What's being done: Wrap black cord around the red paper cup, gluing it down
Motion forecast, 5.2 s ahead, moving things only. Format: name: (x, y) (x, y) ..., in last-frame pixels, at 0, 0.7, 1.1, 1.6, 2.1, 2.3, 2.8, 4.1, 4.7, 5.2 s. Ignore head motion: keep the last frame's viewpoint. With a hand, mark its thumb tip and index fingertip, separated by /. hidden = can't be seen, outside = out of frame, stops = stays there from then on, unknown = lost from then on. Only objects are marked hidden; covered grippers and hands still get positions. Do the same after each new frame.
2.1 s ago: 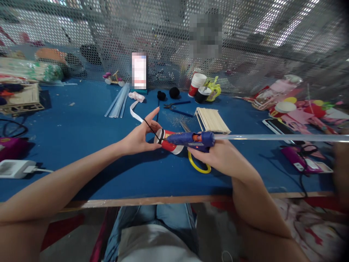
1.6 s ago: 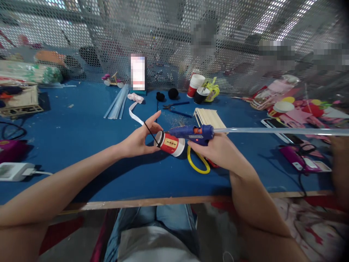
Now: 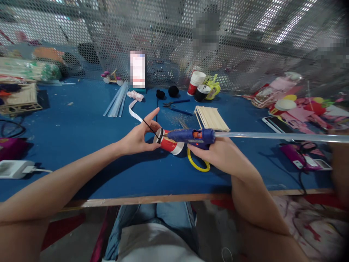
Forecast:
red paper cup: (171, 144) (172, 142) (171, 141) (172, 141) (169, 141) (171, 149) (174, 148) (175, 153) (171, 154) (171, 153)
blue hot glue gun: (196, 136) (196, 129) (228, 100) (209, 112) (213, 119) stops
black cord: (151, 129) (151, 129) (151, 129) (151, 129) (151, 130) (153, 129) (167, 123) (168, 130) (166, 133) (166, 132)
left hand: (160, 147)/(160, 108) (159, 148)/(160, 109) (160, 147)/(159, 107) (160, 147)/(159, 107) (161, 149)/(162, 110) (162, 150)/(163, 110) (163, 154)/(166, 112) (164, 157)/(167, 121) (169, 158)/(167, 121) (167, 159)/(168, 119)
right hand: (190, 143)/(188, 144) (188, 137)/(191, 140) (218, 109)/(219, 115) (210, 116)/(215, 120) (150, 142)/(154, 136) (159, 133)/(159, 138) (169, 129)/(173, 132) (170, 133)/(173, 135) (168, 138)/(171, 140) (168, 135)/(170, 138)

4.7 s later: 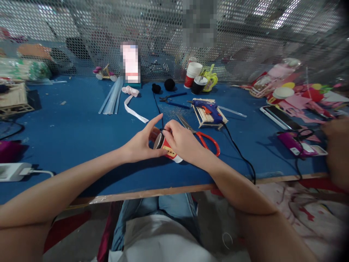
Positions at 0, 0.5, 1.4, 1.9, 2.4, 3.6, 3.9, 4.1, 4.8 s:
red paper cup: (169, 148) (169, 148) (176, 148) (178, 155) (176, 147) (169, 139) stops
blue hot glue gun: (210, 110) (210, 110) (210, 110) (208, 107) (207, 106) (195, 126) stops
black cord: (162, 127) (163, 126) (165, 126) (155, 128) (154, 131) (149, 122) stops
left hand: (167, 152)/(164, 115) (165, 153)/(165, 112) (167, 150)/(164, 118) (166, 157)/(168, 115) (166, 151)/(158, 108) (161, 140)/(149, 103) (160, 140)/(149, 103) (160, 141)/(150, 103) (160, 143)/(153, 102)
right hand: (165, 132)/(168, 134) (165, 129)/(168, 132) (164, 119)/(167, 121) (183, 96)/(181, 101) (211, 114)/(212, 113) (190, 136)/(198, 141) (190, 136)/(199, 143) (190, 136)/(203, 146) (190, 136)/(209, 147)

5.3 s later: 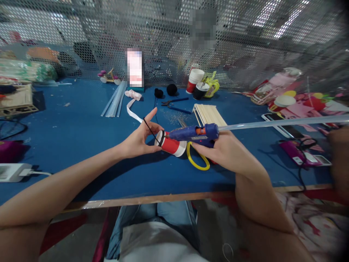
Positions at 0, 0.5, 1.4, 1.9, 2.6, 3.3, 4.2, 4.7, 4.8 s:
red paper cup: (172, 145) (172, 145) (171, 145) (171, 145) (173, 144) (173, 144) (170, 152) (174, 149) (174, 150)
blue hot glue gun: (199, 133) (200, 133) (197, 139) (197, 138) (197, 128) (212, 108) (212, 116) stops
black cord: (152, 130) (152, 131) (152, 128) (152, 129) (152, 130) (152, 130) (147, 130) (168, 122) (169, 123)
right hand: (193, 142)/(206, 153) (194, 141)/(211, 153) (193, 147)/(203, 153) (194, 146)/(203, 153) (191, 137)/(192, 140) (211, 110)/(217, 120) (149, 137)/(152, 141) (168, 128)/(173, 131) (168, 128)/(173, 131)

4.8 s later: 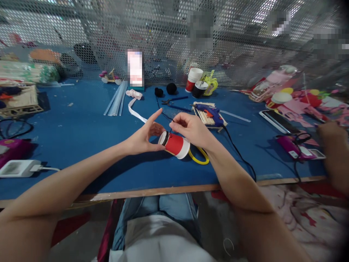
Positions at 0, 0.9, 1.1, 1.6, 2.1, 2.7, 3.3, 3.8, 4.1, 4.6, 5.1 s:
red paper cup: (176, 145) (176, 146) (175, 146) (174, 146) (176, 147) (175, 147) (167, 147) (167, 144) (168, 146) (168, 146) (175, 151)
black cord: (170, 119) (168, 124) (167, 124) (166, 124) (165, 124) (166, 124) (165, 127) (165, 126) (164, 127) (164, 127) (159, 126)
left hand: (165, 150)/(163, 109) (165, 151)/(165, 110) (165, 151)/(166, 110) (164, 152)/(168, 112) (162, 147)/(170, 124) (165, 141)/(170, 127) (170, 149)/(167, 123) (168, 151)/(169, 119) (165, 145)/(167, 121) (163, 144)/(165, 121) (166, 151)/(172, 133)
right hand: (169, 124)/(174, 127) (168, 127)/(173, 130) (168, 127)/(173, 131) (169, 127)/(173, 131) (168, 125)/(172, 133) (170, 125)/(173, 131) (165, 131)/(167, 133) (167, 130)/(169, 134) (166, 131)/(169, 136) (166, 131)/(169, 135) (150, 108)/(154, 111)

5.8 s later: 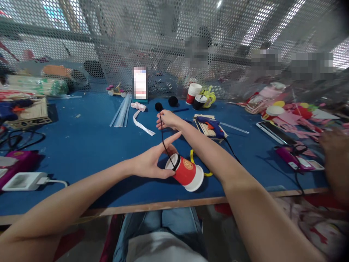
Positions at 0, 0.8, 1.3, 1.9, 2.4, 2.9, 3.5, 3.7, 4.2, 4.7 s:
red paper cup: (185, 172) (188, 178) (184, 165) (177, 154) (173, 148) stops
blue hot glue gun: (213, 125) (213, 125) (211, 124) (216, 112) (201, 136) (195, 144) (196, 145) (197, 144) (197, 147) (199, 143)
black cord: (164, 142) (168, 145) (164, 146) (158, 141) (155, 136) (153, 135) (154, 135) (154, 136) (155, 138) (155, 139)
small black yarn ball: (159, 106) (162, 98) (163, 102) stops
left hand: (175, 175)/(180, 132) (177, 184)/(186, 135) (174, 166)/(172, 124) (168, 157)/(164, 120) (164, 152)/(158, 117) (164, 151)/(157, 116) (164, 152)/(159, 117) (164, 153)/(160, 117) (162, 155)/(163, 118) (163, 156)/(163, 120)
right hand: (157, 115)/(158, 116) (161, 100)/(160, 105) (214, 126)/(217, 129) (212, 126)/(213, 124) (192, 147)/(198, 152) (192, 151)/(190, 151) stops

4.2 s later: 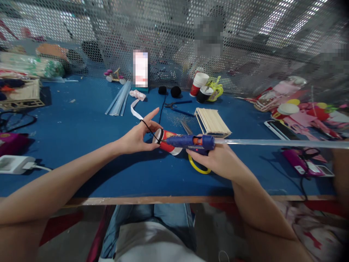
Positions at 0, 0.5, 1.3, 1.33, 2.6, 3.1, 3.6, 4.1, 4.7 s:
blue hot glue gun: (195, 142) (198, 138) (194, 145) (193, 145) (193, 144) (198, 137) (202, 125) (211, 114) (214, 120)
right hand: (190, 149)/(187, 149) (191, 147)/(188, 147) (190, 151)/(189, 154) (190, 151)/(189, 153) (188, 150)/(186, 152) (192, 144)/(187, 144) (191, 136)/(195, 139) (212, 116)/(216, 123) (154, 141)/(156, 134)

